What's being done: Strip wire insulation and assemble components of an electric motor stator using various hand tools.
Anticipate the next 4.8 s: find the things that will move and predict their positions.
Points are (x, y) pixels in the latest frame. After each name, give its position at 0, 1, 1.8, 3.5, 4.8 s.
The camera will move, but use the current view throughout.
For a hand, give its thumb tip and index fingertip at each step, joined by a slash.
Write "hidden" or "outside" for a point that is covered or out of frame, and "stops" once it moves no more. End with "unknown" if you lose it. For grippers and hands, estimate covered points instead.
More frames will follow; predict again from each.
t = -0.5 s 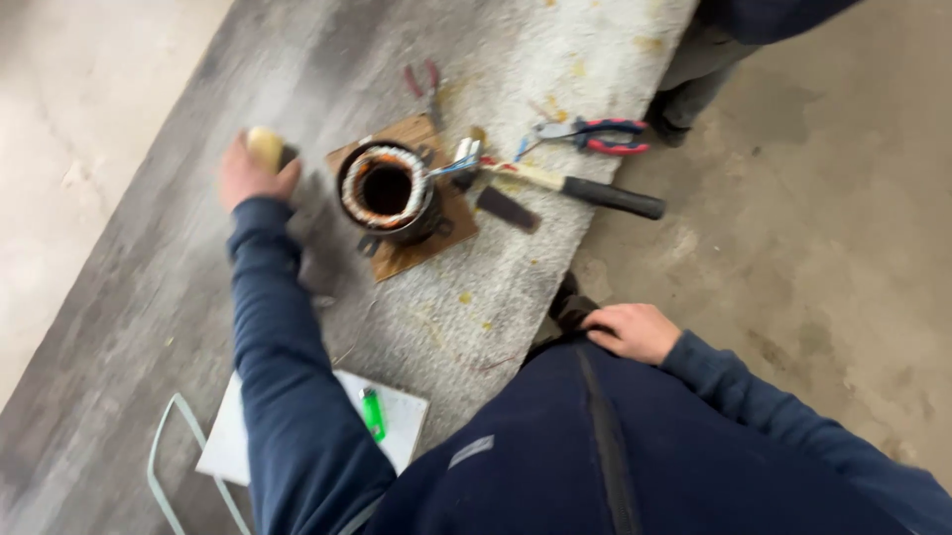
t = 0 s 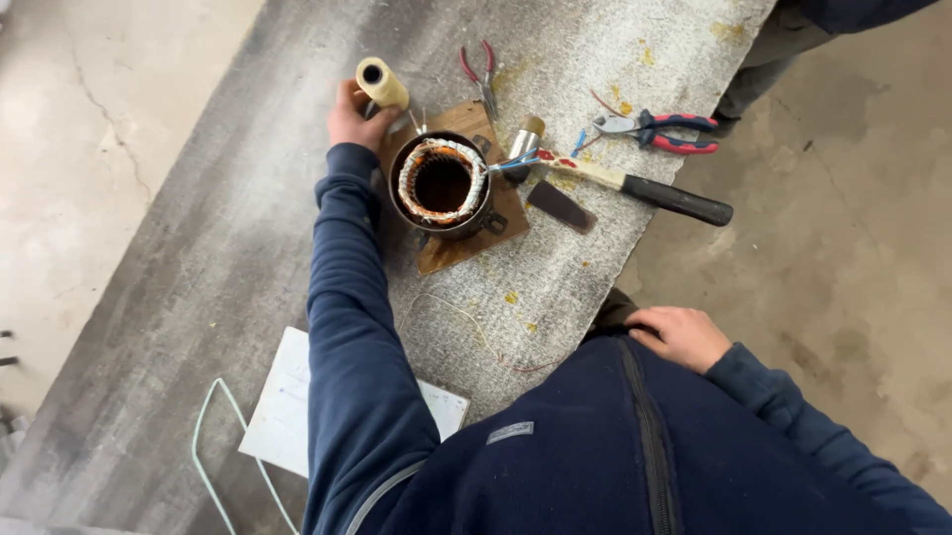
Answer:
motor stator with copper windings: (442, 184) (416, 194) (464, 123) hidden hidden
mallet with black grip: (610, 178) (599, 187) (660, 158) (536, 214) (619, 194)
brown wooden board: (461, 215) (461, 215) (506, 153) (522, 167) hidden
dark flat strip: (561, 207) (561, 207) (561, 207) (561, 207) (481, 359)
left hand: (396, 111)/(365, 81) (451, 251)/(401, 212) (492, 183)/(419, 149) outside (505, 400)/(462, 379)
right hand: (635, 337)/(632, 325) (657, 219)/(677, 197) (700, 246)/(688, 241) (580, 257)/(571, 244) (540, 378)/(501, 347)

